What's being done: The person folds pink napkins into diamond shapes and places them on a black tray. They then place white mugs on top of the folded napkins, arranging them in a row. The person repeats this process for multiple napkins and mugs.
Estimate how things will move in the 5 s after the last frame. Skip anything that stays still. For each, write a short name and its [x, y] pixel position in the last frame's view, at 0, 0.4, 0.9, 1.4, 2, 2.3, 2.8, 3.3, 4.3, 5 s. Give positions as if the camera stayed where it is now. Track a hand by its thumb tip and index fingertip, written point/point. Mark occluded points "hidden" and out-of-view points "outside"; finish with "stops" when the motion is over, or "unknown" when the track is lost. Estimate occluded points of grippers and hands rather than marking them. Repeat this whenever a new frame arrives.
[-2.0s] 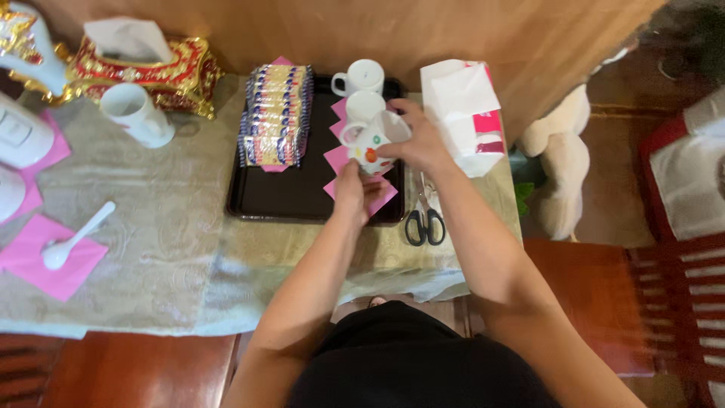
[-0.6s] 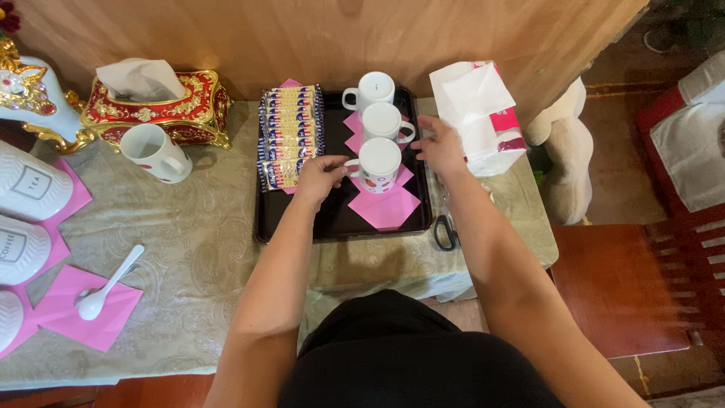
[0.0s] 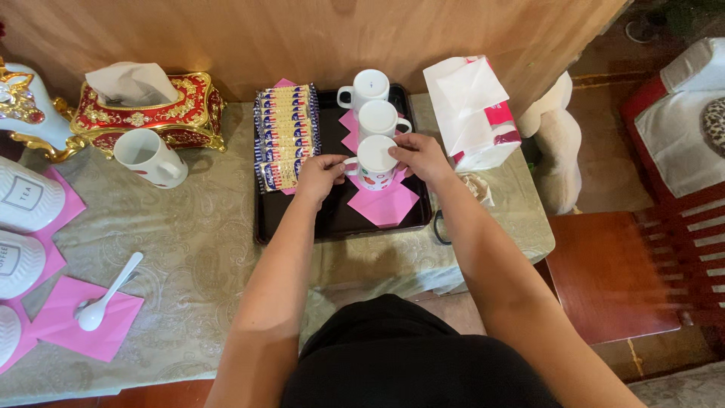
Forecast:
white mug with small dark print: [370, 90] [370, 90] [370, 90] [370, 90] [370, 90] [370, 90] [370, 90] [366, 83] [370, 49] [385, 38]
left hand: [344, 166]/[348, 160] [340, 165]/[341, 154] [323, 167]/[324, 157] [330, 160]/[331, 154] [340, 145]/[340, 140] [327, 158]/[329, 151] [320, 154]/[322, 147] [356, 117]/[352, 110] [346, 66]/[355, 70] [371, 71]/[357, 57]
right hand: [392, 150]/[391, 144] [394, 146]/[391, 148] [403, 143]/[395, 148] [406, 152]/[403, 149] [398, 112]/[395, 111] [387, 127]/[390, 128] [398, 125]/[400, 126] [371, 89]/[381, 66] [400, 60]/[375, 5] [389, 37]/outside

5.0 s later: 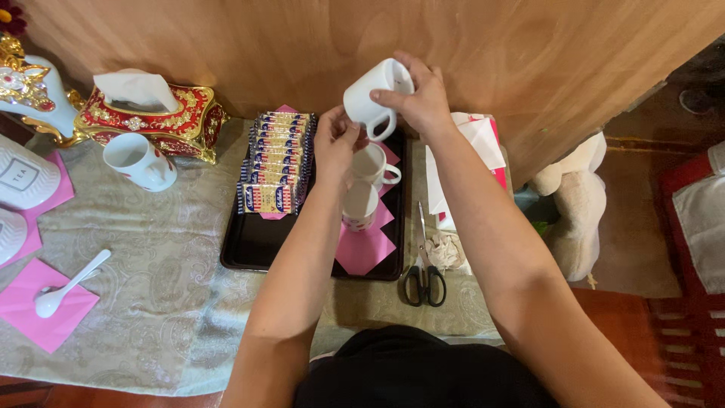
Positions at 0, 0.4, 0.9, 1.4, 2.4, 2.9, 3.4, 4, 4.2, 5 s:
white mug with small dark print: [377, 94] [372, 93] [373, 102] [368, 109] [363, 121] stops
white mug with orange print: [368, 164] [368, 164] [368, 164] [368, 164] [362, 155] [339, 126] [350, 125] [363, 114] [370, 128] [369, 159]
left hand: [358, 124]/[348, 108] [352, 120]/[354, 111] [344, 108]/[345, 96] [340, 117]/[341, 107] [358, 142]/[344, 147] [346, 115]/[319, 101] [344, 136]/[332, 95] [351, 117]/[339, 96] [363, 137]/[349, 101] [351, 157]/[350, 140]
right hand: [375, 98]/[399, 57] [369, 87]/[382, 73] [386, 98]/[397, 91] [380, 110]/[394, 101] [366, 153]/[376, 145] [364, 131]/[360, 120] [375, 121]/[371, 122] [381, 137]/[379, 141] [388, 131]/[396, 114] [381, 176]/[381, 154]

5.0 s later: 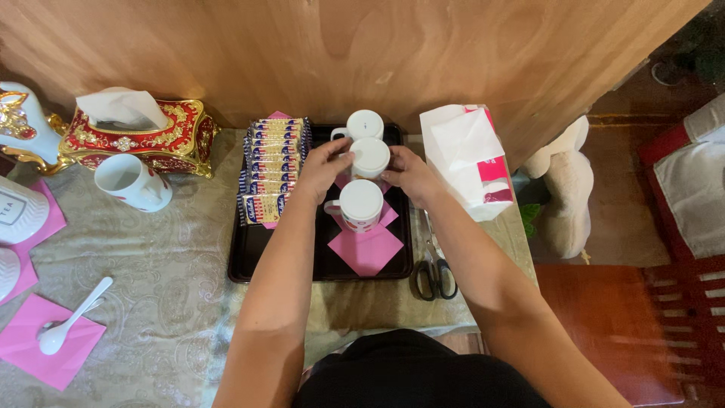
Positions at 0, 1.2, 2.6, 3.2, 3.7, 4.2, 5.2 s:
white mug with orange print: [368, 159] [370, 159] [369, 159] [370, 159] [367, 161] [368, 163] [365, 173]
left hand: [352, 157]/[350, 141] [359, 150]/[353, 151] [339, 158]/[337, 151] [346, 161]/[341, 154] [345, 161]/[339, 156] [343, 163]/[337, 155] [362, 234]/[356, 199]
right hand: [384, 175]/[382, 152] [388, 150]/[383, 146] [391, 135]/[390, 134] [402, 150]/[399, 145] [391, 175]/[397, 166] [395, 175]/[396, 165] [392, 223]/[396, 216]

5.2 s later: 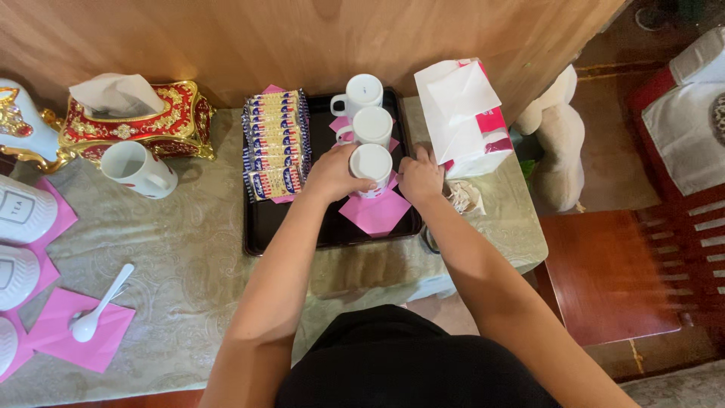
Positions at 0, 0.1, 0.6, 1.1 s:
left hand: [373, 188]/[364, 156] [374, 187]/[364, 156] [341, 180]/[330, 181] [364, 225]/[364, 210]
right hand: [398, 180]/[402, 173] [400, 179]/[401, 174] [399, 201]/[403, 188] [383, 206]/[400, 161]

